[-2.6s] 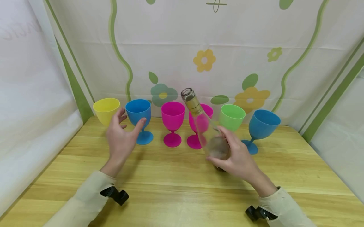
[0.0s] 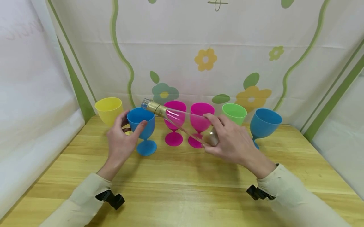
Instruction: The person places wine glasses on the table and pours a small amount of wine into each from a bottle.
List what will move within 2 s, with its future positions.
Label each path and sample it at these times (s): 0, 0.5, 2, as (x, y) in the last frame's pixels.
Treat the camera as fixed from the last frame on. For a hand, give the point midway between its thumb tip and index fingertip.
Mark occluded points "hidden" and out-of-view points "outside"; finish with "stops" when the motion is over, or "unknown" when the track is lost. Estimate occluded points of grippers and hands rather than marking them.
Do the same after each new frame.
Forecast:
clear glass wine bottle: (196, 127) (198, 126) (202, 122)

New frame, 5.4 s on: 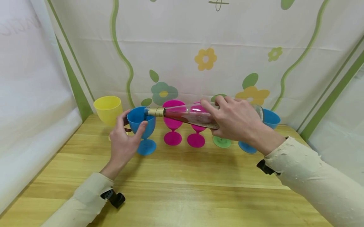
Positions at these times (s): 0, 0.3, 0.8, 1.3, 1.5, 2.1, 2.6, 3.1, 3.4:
clear glass wine bottle: (204, 115) (203, 115) (204, 115) (204, 115) (203, 115) (203, 116) (200, 122) (193, 128) (188, 130)
right hand: (208, 117) (208, 117) (208, 117) (207, 115) (207, 115) (207, 118) (206, 125) (202, 133) (197, 135)

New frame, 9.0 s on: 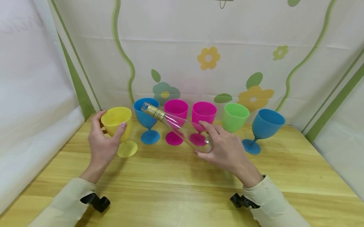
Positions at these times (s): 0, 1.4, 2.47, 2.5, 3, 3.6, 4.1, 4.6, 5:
clear glass wine bottle: (187, 131) (181, 125) (181, 123) (181, 123) (181, 121) (182, 120) (183, 118) stops
right hand: (198, 139) (189, 128) (186, 123) (186, 123) (186, 123) (185, 121) (184, 119) (183, 116) (183, 114)

